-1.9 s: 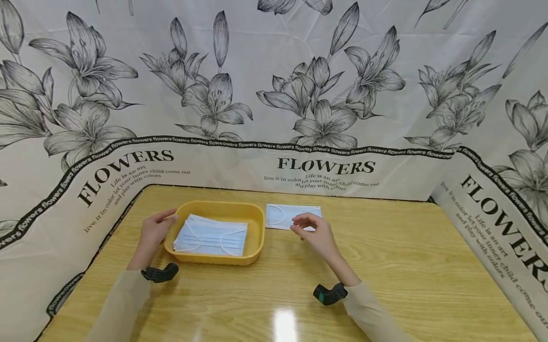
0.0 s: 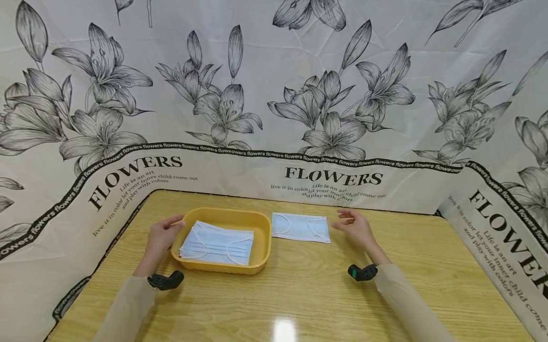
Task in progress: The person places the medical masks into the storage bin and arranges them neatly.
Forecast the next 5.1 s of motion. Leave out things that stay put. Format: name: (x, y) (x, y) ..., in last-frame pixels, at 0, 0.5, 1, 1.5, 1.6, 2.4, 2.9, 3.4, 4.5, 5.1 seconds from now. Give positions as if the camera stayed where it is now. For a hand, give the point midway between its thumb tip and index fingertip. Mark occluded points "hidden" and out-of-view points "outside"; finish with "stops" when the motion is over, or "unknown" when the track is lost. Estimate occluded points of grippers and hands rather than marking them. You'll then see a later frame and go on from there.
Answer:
light blue medical mask: (301, 228) (301, 228) (301, 228) (301, 228) (301, 228) (302, 225) (304, 222) (307, 218) (291, 208) (273, 215)
right hand: (343, 216) (334, 215) (332, 216) (330, 219) (330, 219) (336, 216) (339, 212) (342, 209) (330, 201) (313, 206)

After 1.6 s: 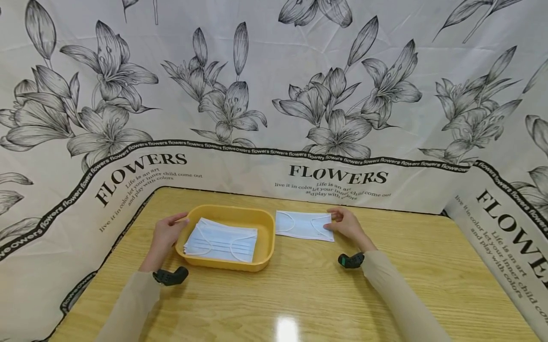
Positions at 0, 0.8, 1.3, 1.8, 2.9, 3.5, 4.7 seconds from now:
light blue medical mask: (305, 226) (306, 224) (308, 220) (311, 217) (295, 206) (277, 213) (251, 221)
right hand: (334, 217) (340, 215) (344, 211) (347, 207) (334, 200) (318, 205) (291, 211)

